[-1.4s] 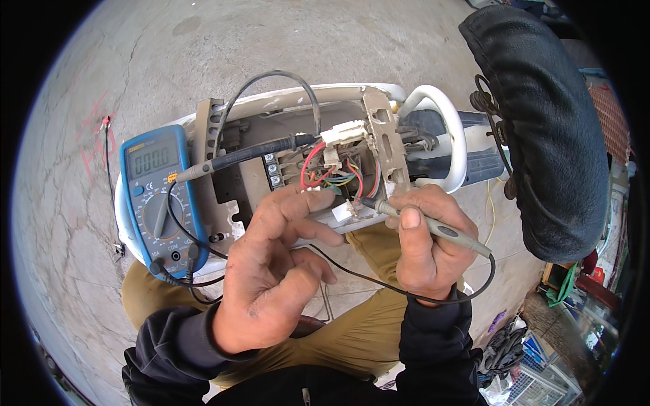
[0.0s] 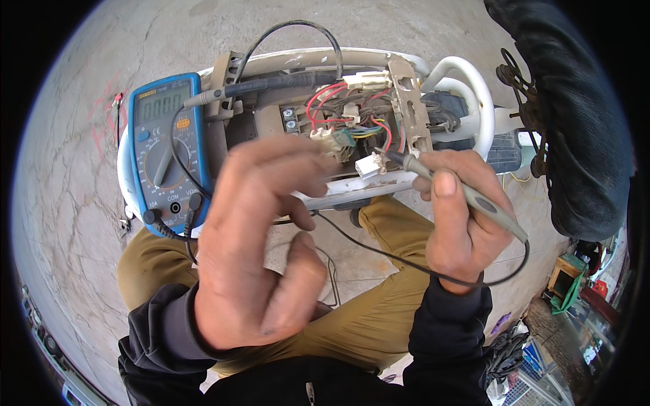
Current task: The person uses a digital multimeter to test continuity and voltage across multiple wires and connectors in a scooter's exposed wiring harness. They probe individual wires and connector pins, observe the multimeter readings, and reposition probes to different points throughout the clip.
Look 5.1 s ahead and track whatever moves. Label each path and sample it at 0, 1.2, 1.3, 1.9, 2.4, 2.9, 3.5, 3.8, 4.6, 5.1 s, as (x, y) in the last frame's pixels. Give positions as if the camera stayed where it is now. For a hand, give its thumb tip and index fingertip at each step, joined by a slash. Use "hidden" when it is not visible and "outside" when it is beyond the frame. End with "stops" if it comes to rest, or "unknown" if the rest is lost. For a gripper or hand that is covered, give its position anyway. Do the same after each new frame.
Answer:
grey multimeter test probe: (467, 194) (416, 205) (411, 203) (415, 187) (419, 184) (432, 186) (417, 178) (431, 179) (423, 180) (423, 178)
left hand: (291, 242)/(320, 155) (312, 222)/(334, 178) (313, 224)/(335, 180) (324, 219)/(349, 175) (316, 224)/(337, 172) (307, 224)/(344, 174) (300, 221)/(341, 173) (300, 223)/(341, 172) (318, 220)/(339, 177) (300, 226)/(341, 175)
right hand: (428, 175)/(428, 159) (390, 188)/(394, 168) (384, 189)/(390, 170) (385, 179)/(392, 161) (390, 172)/(394, 156) (401, 172)/(404, 156) (388, 168)/(386, 152) (399, 167)/(401, 152) (396, 166)/(398, 154) (395, 166)/(392, 153)

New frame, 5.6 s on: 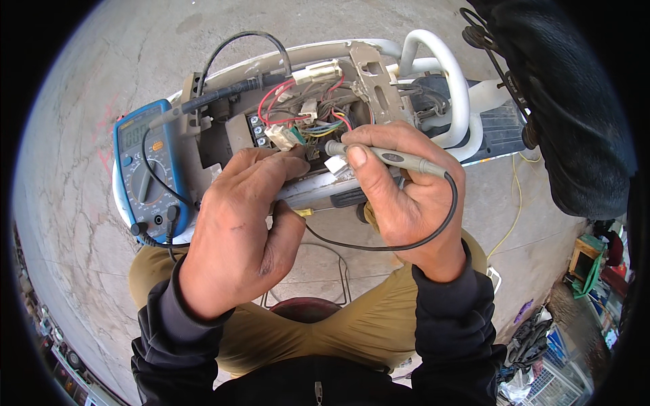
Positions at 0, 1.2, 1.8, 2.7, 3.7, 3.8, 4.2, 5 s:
grey multimeter test probe: (387, 157) (390, 158) (394, 158) (401, 160) (400, 158) stops
left hand: (263, 212)/(295, 168) (275, 218)/(308, 173) stops
right hand: (354, 153)/(350, 140) (358, 152)/(357, 137) (364, 153)/(360, 138) (370, 155)/(370, 145) (373, 151)/(370, 144) stops

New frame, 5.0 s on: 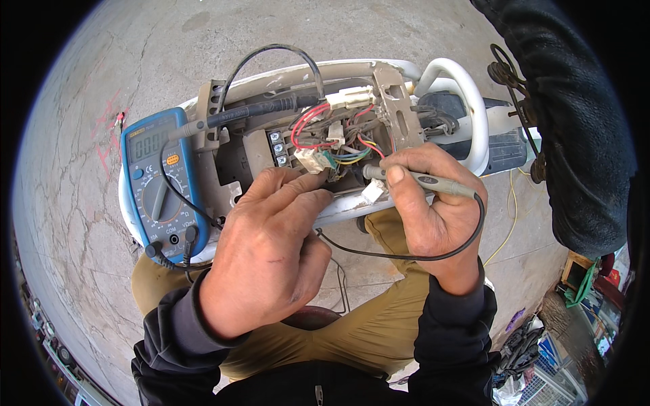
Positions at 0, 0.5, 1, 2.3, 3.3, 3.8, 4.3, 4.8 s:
grey multimeter test probe: (420, 180) (410, 200) (410, 201) (412, 205) stops
left hand: (292, 236)/(324, 197) (298, 239)/(328, 196) (299, 238)/(329, 196) (327, 239)/(332, 200) (319, 230)/(331, 198) (318, 230)/(330, 197) (325, 233)/(328, 201) (321, 228)/(332, 200)
right hand: (392, 171)/(391, 166) (378, 189)/(382, 179) (379, 188)/(381, 177) (378, 192)/(381, 181) (378, 195)/(379, 181) (374, 196)/(375, 182) (382, 192)/(379, 178) (380, 192)/(379, 177)

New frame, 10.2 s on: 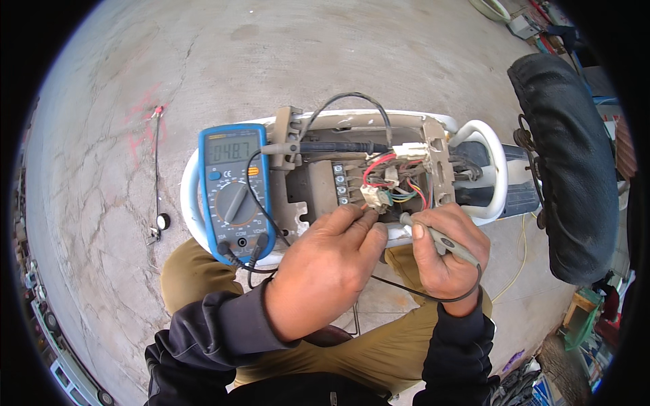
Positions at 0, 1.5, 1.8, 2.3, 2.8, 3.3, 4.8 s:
grey multimeter test probe: (441, 239) (447, 230) (460, 209) (467, 177) (427, 175) (468, 189) (464, 213)
left hand: (364, 256)/(378, 228) (368, 256)/(378, 221) (366, 253)/(379, 221) (368, 250)/(383, 214) (368, 245)/(384, 210) (362, 239)/(388, 210) (361, 172)/(392, 128)
right hand: (415, 226)/(418, 217) (422, 217)/(425, 211) (430, 199)/(429, 187) (440, 170)/(432, 164) (441, 166)/(438, 160) (438, 184)/(433, 173) (439, 207)/(441, 196)

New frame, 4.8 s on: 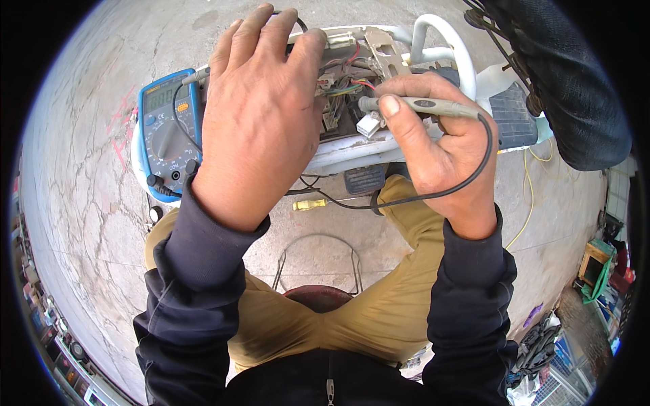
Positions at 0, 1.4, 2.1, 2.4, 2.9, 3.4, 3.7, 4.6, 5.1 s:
grey multimeter test probe: (419, 105) (401, 94) (410, 100) (402, 103) (406, 101) (407, 102) stops
left hand: (296, 94)/(311, 39) (312, 94)/(323, 38) (309, 95)/(321, 38) stops

